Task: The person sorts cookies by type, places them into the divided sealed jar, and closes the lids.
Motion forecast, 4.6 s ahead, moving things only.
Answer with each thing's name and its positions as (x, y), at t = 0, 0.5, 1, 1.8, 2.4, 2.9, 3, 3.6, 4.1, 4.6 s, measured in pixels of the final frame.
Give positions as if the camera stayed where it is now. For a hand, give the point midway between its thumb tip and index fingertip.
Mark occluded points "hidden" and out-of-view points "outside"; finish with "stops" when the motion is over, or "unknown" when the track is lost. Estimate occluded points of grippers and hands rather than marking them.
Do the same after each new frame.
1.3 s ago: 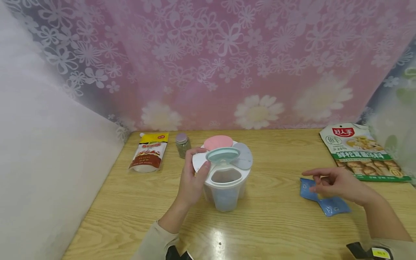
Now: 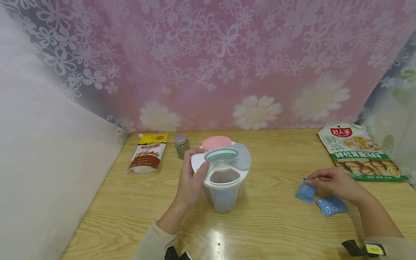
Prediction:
small blue cookie packet: (306, 191) (302, 188) (291, 183) (262, 168) (228, 165) hidden hidden hidden hidden hidden
right hand: (311, 180) (308, 177) (302, 173) (277, 156) (239, 160) (236, 169) (239, 169) (266, 169) (288, 178) (308, 189)

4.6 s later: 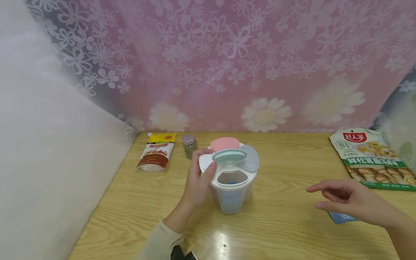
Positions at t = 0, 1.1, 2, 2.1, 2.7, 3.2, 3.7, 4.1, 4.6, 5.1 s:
small blue cookie packet: (342, 217) (341, 213) (345, 210) (345, 212) (329, 211) (314, 205) (297, 192) (281, 186) (267, 176) (251, 165)
right hand: (318, 195) (340, 209) (341, 206) (339, 205) (331, 201) (322, 195) (307, 186) (290, 181) (275, 168) (256, 161)

